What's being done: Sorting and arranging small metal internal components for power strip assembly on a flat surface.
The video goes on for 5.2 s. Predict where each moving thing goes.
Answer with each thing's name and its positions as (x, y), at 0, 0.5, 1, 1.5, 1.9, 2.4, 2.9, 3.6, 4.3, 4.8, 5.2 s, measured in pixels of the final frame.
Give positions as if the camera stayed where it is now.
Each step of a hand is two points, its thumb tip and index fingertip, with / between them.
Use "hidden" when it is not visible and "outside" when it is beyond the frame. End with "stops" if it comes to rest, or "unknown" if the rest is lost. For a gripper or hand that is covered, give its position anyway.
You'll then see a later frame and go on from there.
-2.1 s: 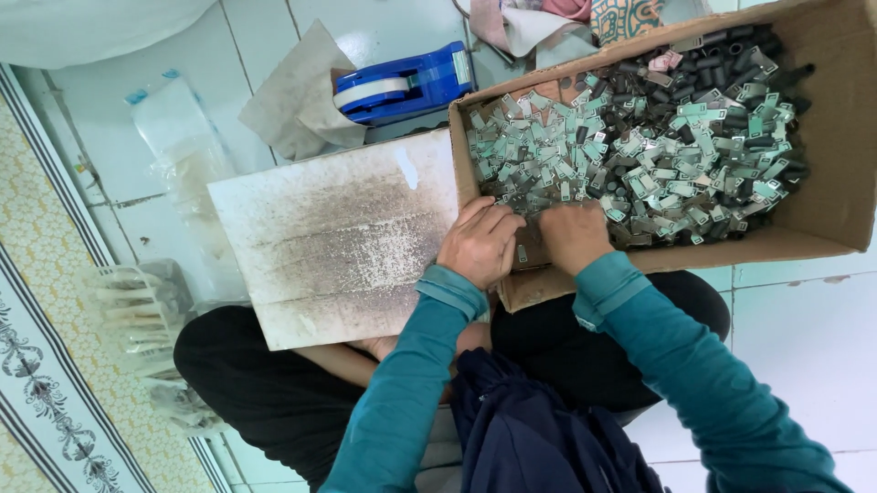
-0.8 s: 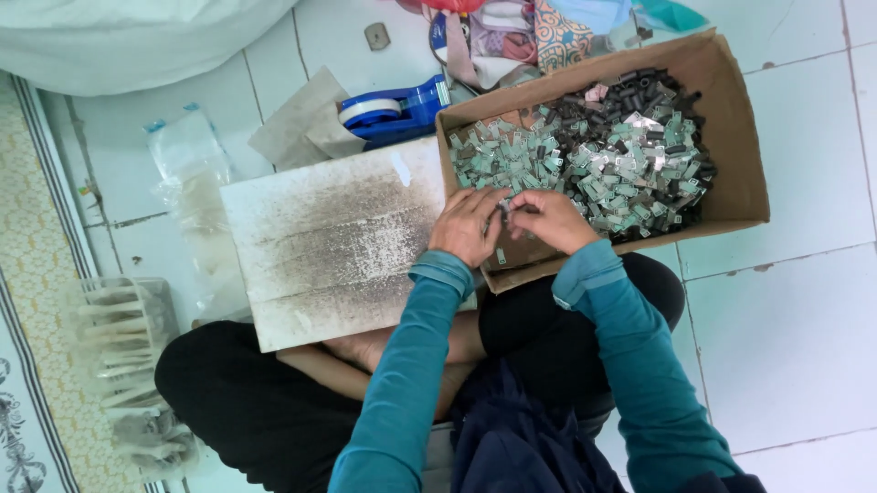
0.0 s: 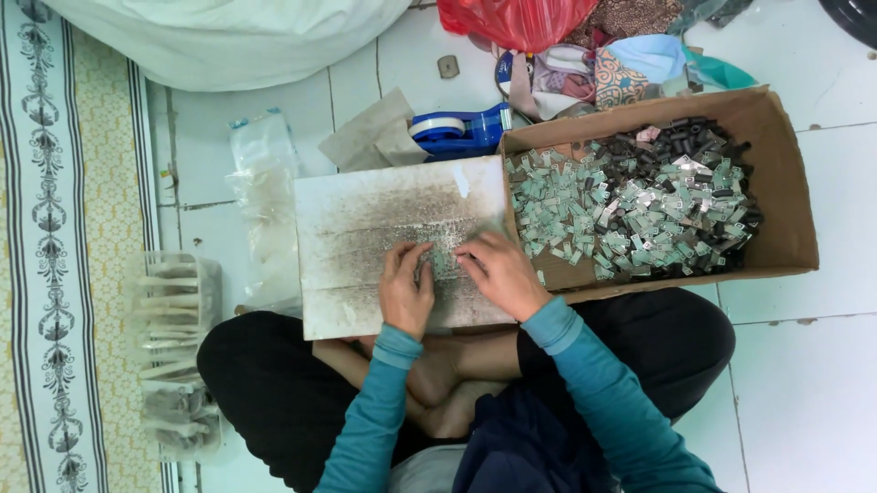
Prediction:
left hand: (424, 264)/(429, 244) (536, 216)/(553, 200) (530, 200)/(541, 197) (530, 194)/(542, 193) (531, 186)/(543, 185) (518, 175)/(540, 163) (519, 176)/(540, 161) (518, 177)/(538, 164) (503, 161)/(512, 140) stops
right hand: (460, 257)/(456, 253) (547, 225)/(545, 204) (560, 245)/(557, 253) (542, 240)/(528, 224) (568, 230)/(555, 235) (545, 219)/(527, 191) (556, 198)/(546, 163) (550, 204)/(543, 188) (543, 194)/(521, 170) (605, 177)/(588, 180) (584, 197)/(559, 186)

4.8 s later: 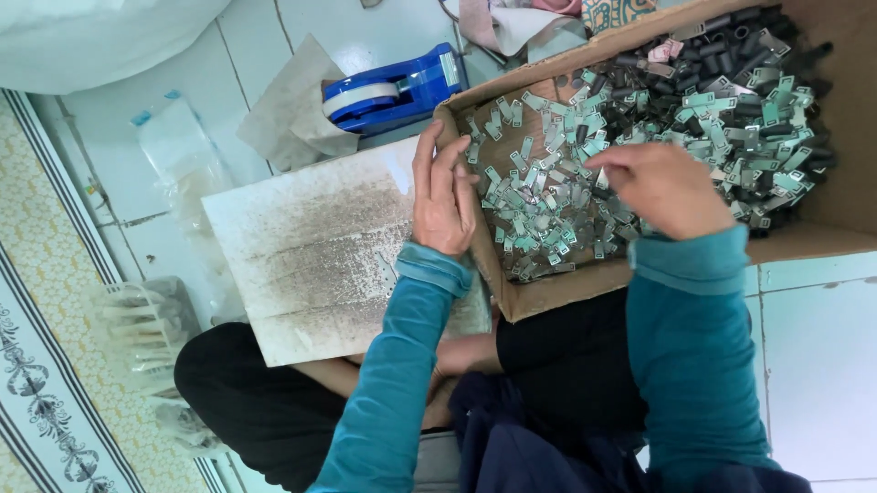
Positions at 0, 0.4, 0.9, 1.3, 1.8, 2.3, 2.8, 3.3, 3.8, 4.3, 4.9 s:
flat perforated metal plate: hidden hidden hidden hidden (520, 161) (426, 238) (387, 252) (360, 227) (352, 221) stops
left hand: (457, 168)/(465, 139) (451, 168)/(462, 138) (452, 168)/(463, 137) (455, 171)/(465, 140) (474, 189)/(488, 170) (399, 277)/(393, 263) (405, 340)/(389, 315) (395, 284)/(376, 257) (498, 182)/(518, 162) (484, 180)/(508, 165) (485, 174)/(505, 165)
right hand: (603, 162)/(582, 163) (578, 185)/(545, 168) (519, 173)/(512, 170) (510, 157)/(511, 143) (510, 181)/(514, 169) (420, 265)/(411, 252) (411, 304)/(368, 296) (470, 240)/(438, 238) (518, 237)/(520, 245) (524, 203)/(516, 201) (558, 233)/(541, 231)

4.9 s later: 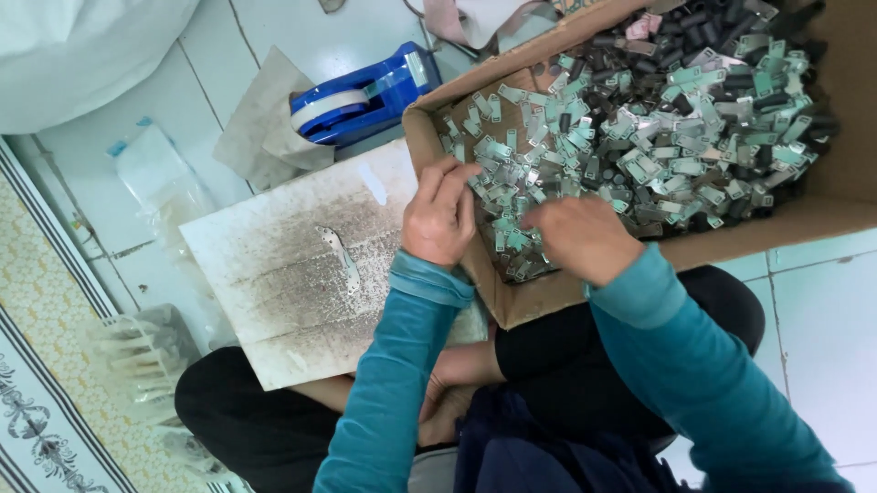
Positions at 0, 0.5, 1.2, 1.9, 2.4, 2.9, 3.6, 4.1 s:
flat perforated metal plate: hidden hidden hidden hidden (511, 208) (455, 218) (346, 250) (346, 250)
left hand: (459, 182)/(479, 170) (459, 180)/(472, 171) (454, 179)/(465, 169) (462, 177)/(471, 170) (464, 179)/(479, 171) (421, 265)/(429, 254) (437, 277)/(453, 264) (496, 245)/(497, 246)
right hand: (546, 233)/(528, 232) (540, 247)/(532, 253) (521, 257)/(526, 263) (515, 271)/(526, 270) (503, 220)/(502, 217) (453, 251)/(449, 242) (491, 233)/(482, 227) (554, 257)/(556, 263)

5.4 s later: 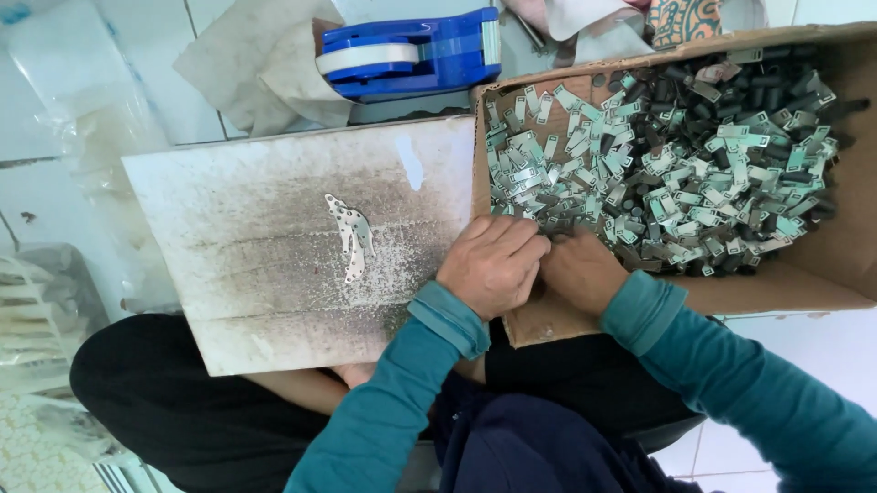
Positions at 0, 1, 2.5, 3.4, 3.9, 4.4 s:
brown cardboard box flap: hidden hidden (523, 205) (518, 186) (512, 172) (513, 172)
left hand: (536, 245)/(536, 250) (535, 246)/(536, 250) (569, 258)/(570, 207) (533, 241)/(562, 208) (523, 238)/(549, 204) (530, 233)/(557, 207)
right hand: (545, 266)/(555, 272) (580, 228)/(578, 218) (570, 308)/(537, 285) (634, 196)/(631, 191) (654, 188)/(652, 182) (575, 248)/(554, 237)

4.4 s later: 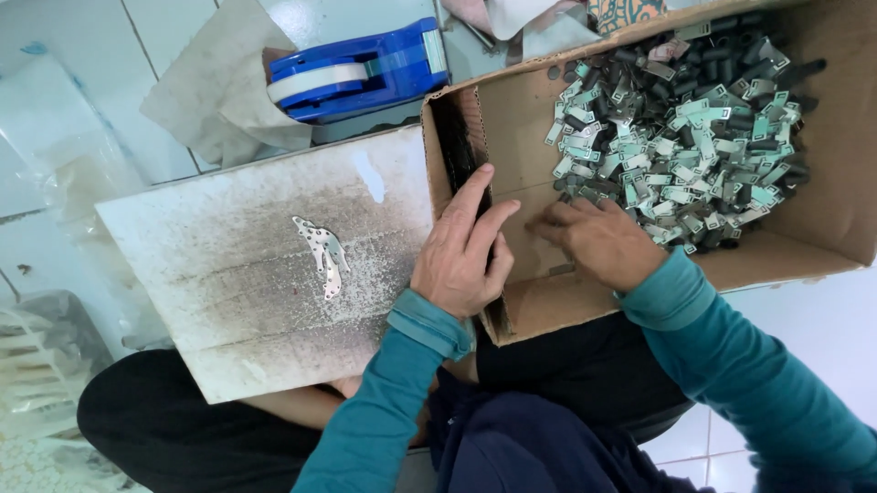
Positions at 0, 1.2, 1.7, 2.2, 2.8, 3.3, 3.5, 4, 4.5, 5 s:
brown cardboard box flap: (473, 171) (506, 188) (531, 187) stops
left hand: (497, 230)/(519, 201) (489, 232)/(518, 211) (492, 234)/(523, 218) (477, 236)/(509, 199) (453, 238)/(472, 204) (461, 238)/(479, 209) (462, 236)/(490, 216) (506, 244)/(514, 204) (524, 215)/(523, 185) (504, 213)/(511, 183)
right hand: (554, 238)/(533, 229) (596, 218)/(584, 215) (578, 233)/(568, 218) (560, 220)/(562, 225) (479, 231)/(464, 188) (536, 199)/(526, 196) (548, 195)/(530, 184) (559, 206)/(542, 177) (558, 197)/(549, 196) (552, 221)/(548, 214)

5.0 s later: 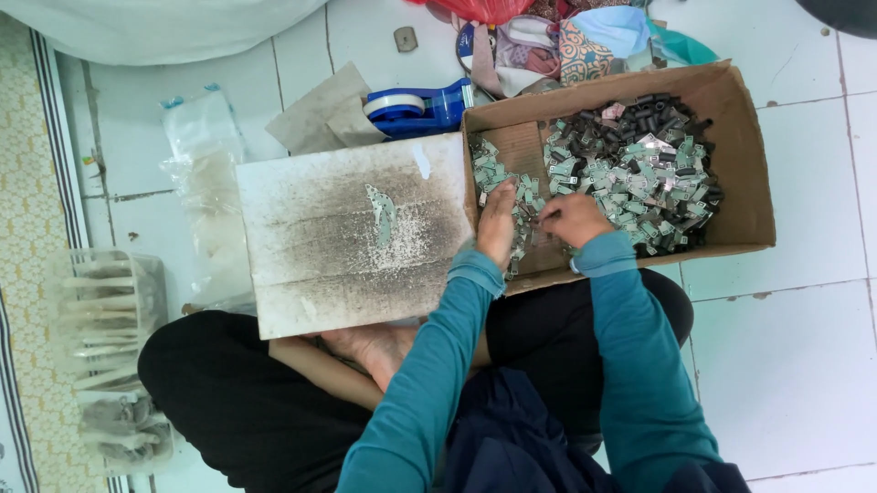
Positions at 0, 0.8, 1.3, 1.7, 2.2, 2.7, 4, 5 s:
bunch of small metal clips: hidden (520, 208) (524, 207) (533, 205) (469, 226) (386, 221) stops
left hand: (508, 184)/(512, 176) (502, 182)/(526, 182) (502, 182)/(517, 175) (503, 184)/(524, 176) (426, 215)/(455, 198) (362, 224)/(370, 198) (513, 184)/(506, 177) (524, 205)/(528, 178)
right hand: (543, 222)/(539, 219) (545, 207)/(547, 197) (536, 208)/(543, 203) (542, 202)/(541, 201) (470, 224)/(474, 216) (438, 215)/(436, 203) (524, 210)/(518, 202) (554, 211)/(534, 179)

